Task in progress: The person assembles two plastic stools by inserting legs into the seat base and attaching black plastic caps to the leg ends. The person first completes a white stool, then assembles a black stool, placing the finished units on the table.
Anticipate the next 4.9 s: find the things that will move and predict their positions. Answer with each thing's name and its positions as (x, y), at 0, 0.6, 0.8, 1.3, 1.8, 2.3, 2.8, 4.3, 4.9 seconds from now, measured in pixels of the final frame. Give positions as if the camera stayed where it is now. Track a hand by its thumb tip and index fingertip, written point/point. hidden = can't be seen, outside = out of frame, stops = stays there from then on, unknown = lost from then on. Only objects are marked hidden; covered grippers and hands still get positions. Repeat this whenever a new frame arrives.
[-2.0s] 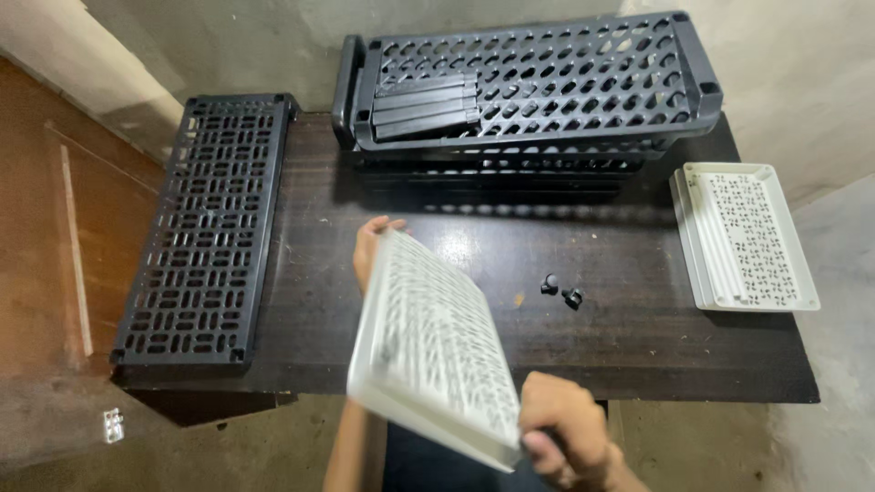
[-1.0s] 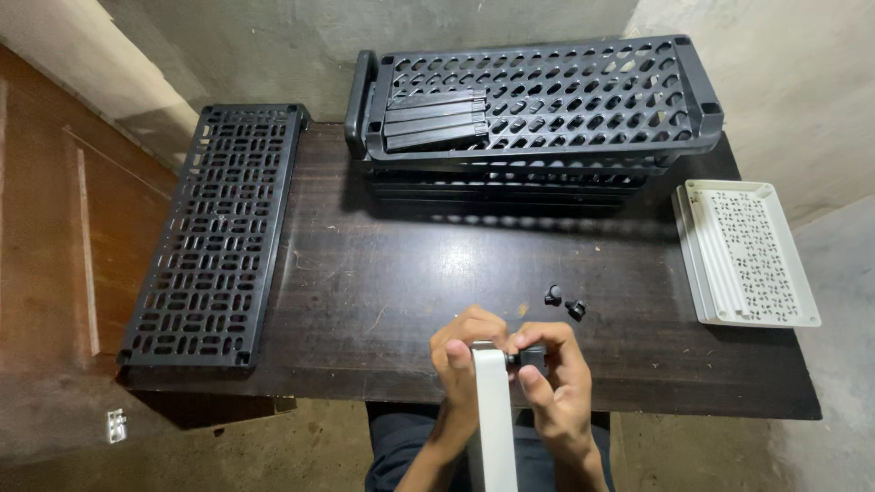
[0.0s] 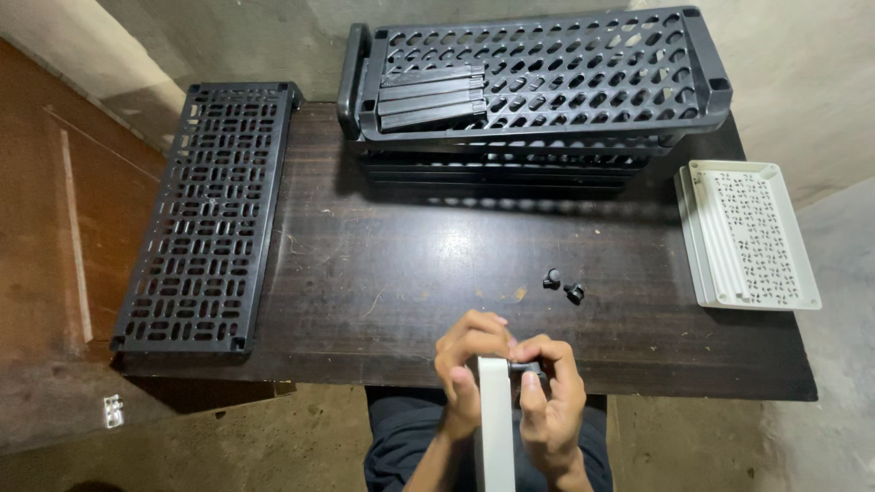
white perforated tray: (496, 424) (513, 418) (513, 415) (516, 412) (508, 411) (497, 397) (487, 386) (445, 362) (460, 363)
black caster wheel: (530, 372) (556, 391) (552, 394) (556, 388) (586, 338) (605, 306) hidden (761, 242) (764, 235)
black caster wheel: (574, 292) (574, 292) (574, 292) (574, 292) (574, 292) (574, 292) (591, 273) (769, 213) (769, 213)
left hand: (456, 370)/(508, 353) (490, 370)/(527, 365) (492, 366)/(526, 361) (501, 359)/(531, 360) (501, 359)/(527, 361) (460, 347)/(504, 350) (446, 347)/(491, 346) (427, 351)/(420, 355) (396, 343)/(441, 336)
right hand: (531, 374)/(524, 356) (514, 372)/(521, 380) (523, 373)/(526, 382) (536, 367)/(538, 377) (576, 346)/(574, 366) (592, 303)/(603, 293) (581, 282)/(590, 266) (757, 236)/(788, 217) (558, 283)/(556, 265)

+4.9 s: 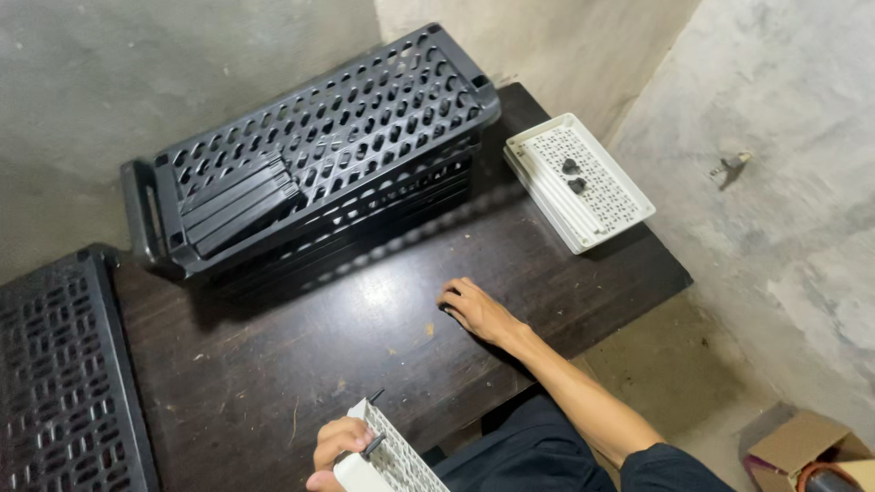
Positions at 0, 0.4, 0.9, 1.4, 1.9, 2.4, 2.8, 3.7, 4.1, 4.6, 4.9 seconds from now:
white perforated tray: (390, 458) (388, 444) (393, 445) (436, 454) (481, 374) (524, 317) (602, 216) (589, 158) (589, 163) stops
black caster wheel: (446, 302) (612, 204) (606, 205) (587, 207) (587, 207) (587, 207) hidden hidden hidden hidden hidden
left hand: (312, 486)/(359, 442) (316, 467)/(359, 425) (326, 453)/(369, 414) (392, 364)/(401, 350) (458, 404)/(441, 369) (499, 359)/(476, 324) (490, 350)/(467, 320) (457, 382)/(447, 357) stops
right hand: (447, 314)/(437, 299) (599, 207)/(610, 195) (604, 203)/(608, 207) (509, 451)/(497, 404) (561, 354)/(548, 334) (586, 388)/(579, 377) (636, 292)/(625, 284) (623, 207)/(612, 203) (623, 211)/(614, 218) (624, 212)/(616, 237) (618, 216)/(614, 241)

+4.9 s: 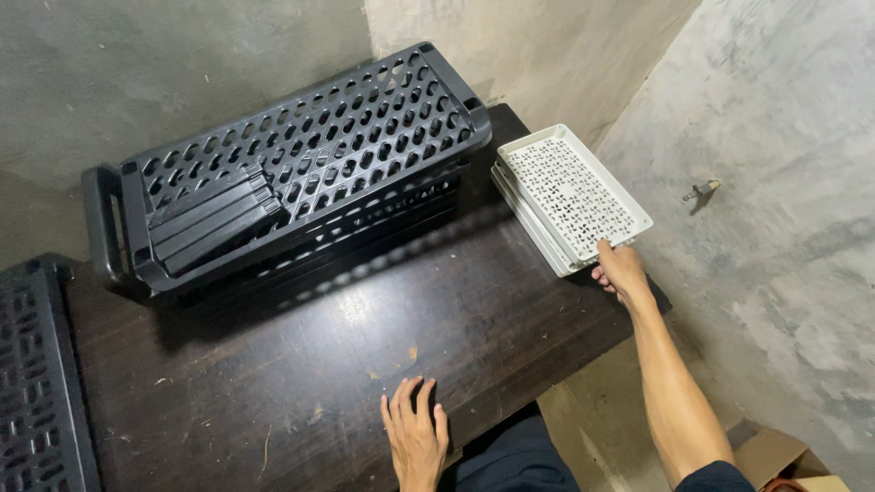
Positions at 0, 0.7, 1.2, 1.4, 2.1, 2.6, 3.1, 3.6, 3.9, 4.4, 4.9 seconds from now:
white perforated tray: (573, 194) (570, 196) (549, 202) stops
black shelf panel with oval holes: (309, 164) (309, 164) (309, 164) (309, 164) (309, 164) (309, 164) (312, 140) (318, 141) (335, 134) (357, 161) (373, 334)
left hand: (436, 407)/(428, 382) (437, 407)/(427, 382) (439, 406)/(428, 382) (442, 408)/(431, 385) (426, 415)/(419, 394) (165, 270)/(137, 252) (167, 214)/(113, 209) (171, 203)/(122, 208) (175, 196)/(145, 207) (172, 227)/(126, 228) (167, 431)/(121, 422)
right hand: (601, 241)/(597, 266) (613, 237)/(606, 254) (624, 261)/(606, 274) (533, 323)/(528, 329) (440, 392)/(438, 381) (529, 175)/(531, 163) (468, 113)/(485, 92) (460, 110)/(464, 96) (467, 100)/(471, 89) (514, 130)/(521, 116) (545, 293)/(560, 267)

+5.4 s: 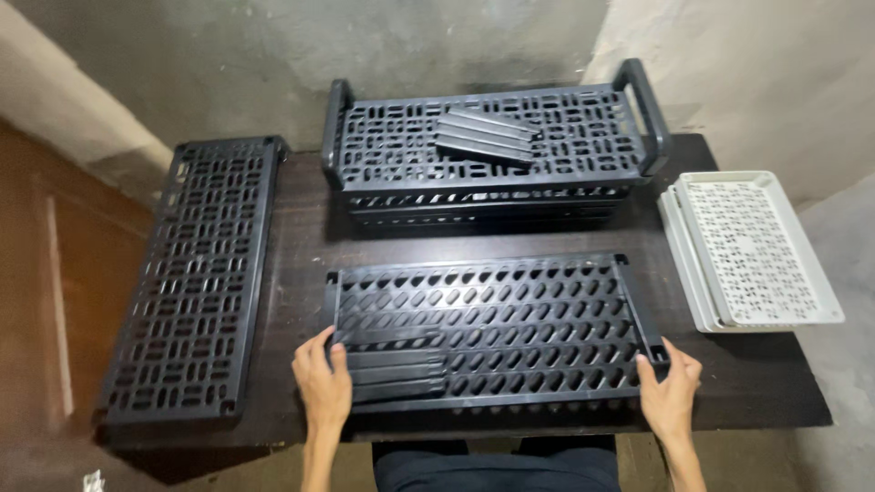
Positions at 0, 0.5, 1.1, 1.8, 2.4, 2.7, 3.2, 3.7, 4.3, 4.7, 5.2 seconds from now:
black shelf panel with oval holes: (489, 335) (504, 327) stops
black square tube leg: (390, 338) (390, 338) (390, 338) (390, 338) (397, 327) (394, 327) (410, 325) (391, 347) (326, 251) (333, 248) (322, 244)
left hand: (338, 345)/(329, 330) (359, 341)/(354, 325) (367, 343)/(352, 322) (409, 392)/(403, 314) (388, 356)/(361, 322) (338, 371)/(332, 352) (336, 380)/(321, 359) (401, 350)/(396, 330) (341, 261)/(337, 237) (346, 261)/(342, 243) (331, 220)/(327, 201)
right hand: (640, 359)/(664, 338) (652, 360)/(672, 346) (653, 363)/(675, 350) (548, 390)/(550, 370) (453, 341)/(453, 318) (451, 336)/(449, 314) (462, 333)/(462, 315) (451, 364)/(446, 345) (481, 352)/(477, 336) (478, 356)/(474, 340) (478, 359)/(472, 344)

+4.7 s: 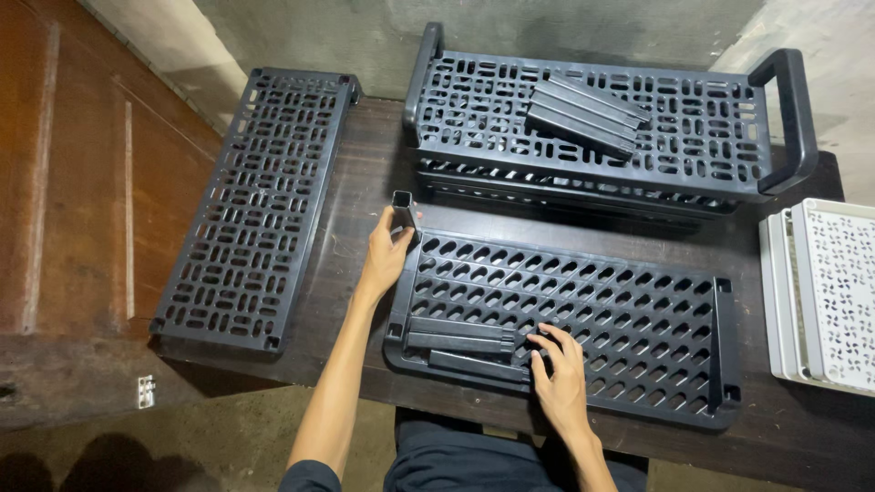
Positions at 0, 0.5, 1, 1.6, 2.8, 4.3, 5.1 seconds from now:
black square tube leg: (462, 328) (462, 328) (462, 328) (452, 327) (365, 314) (387, 317) (374, 314)
left hand: (411, 229)/(410, 210) (411, 186)/(410, 165) (415, 184)/(413, 196) (399, 248)/(373, 222) (370, 326)/(352, 304) (359, 291)/(377, 281) (371, 301)/(375, 291)
right hand: (534, 353)/(532, 337) (533, 357)/(530, 340) (533, 355)/(532, 338) (499, 339)/(499, 320) (476, 358)/(475, 334) (479, 355)/(478, 335) (502, 354)/(487, 322)

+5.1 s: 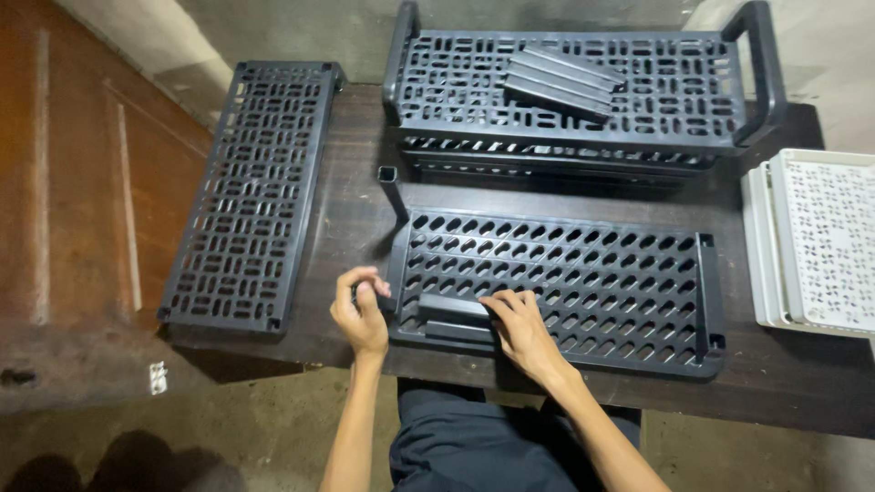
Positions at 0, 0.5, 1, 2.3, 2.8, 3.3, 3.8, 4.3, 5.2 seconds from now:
black square tube leg: (455, 306) (734, 228) (767, 213) (768, 210) (762, 219) (766, 209) stops
black square tube leg: (459, 332) (459, 332) (459, 332) (459, 332) (459, 332) (466, 332) (591, 295) (766, 352) (738, 336)
left hand: (364, 279)/(368, 270) (369, 290)/(364, 280) (374, 280)/(363, 279) (374, 285)/(360, 281) (378, 275)/(368, 274) (388, 275)/(374, 272) (382, 281)/(366, 274) (382, 281)/(364, 275) (390, 281)/(387, 281)
right hand: (498, 326)/(481, 296) (703, 242)/(715, 228) (733, 238)/(746, 217) (723, 226)/(734, 219) (708, 238)/(722, 234) (507, 337)/(508, 315) (598, 318)/(614, 303) (742, 333)/(766, 326) (727, 326)/(750, 321)

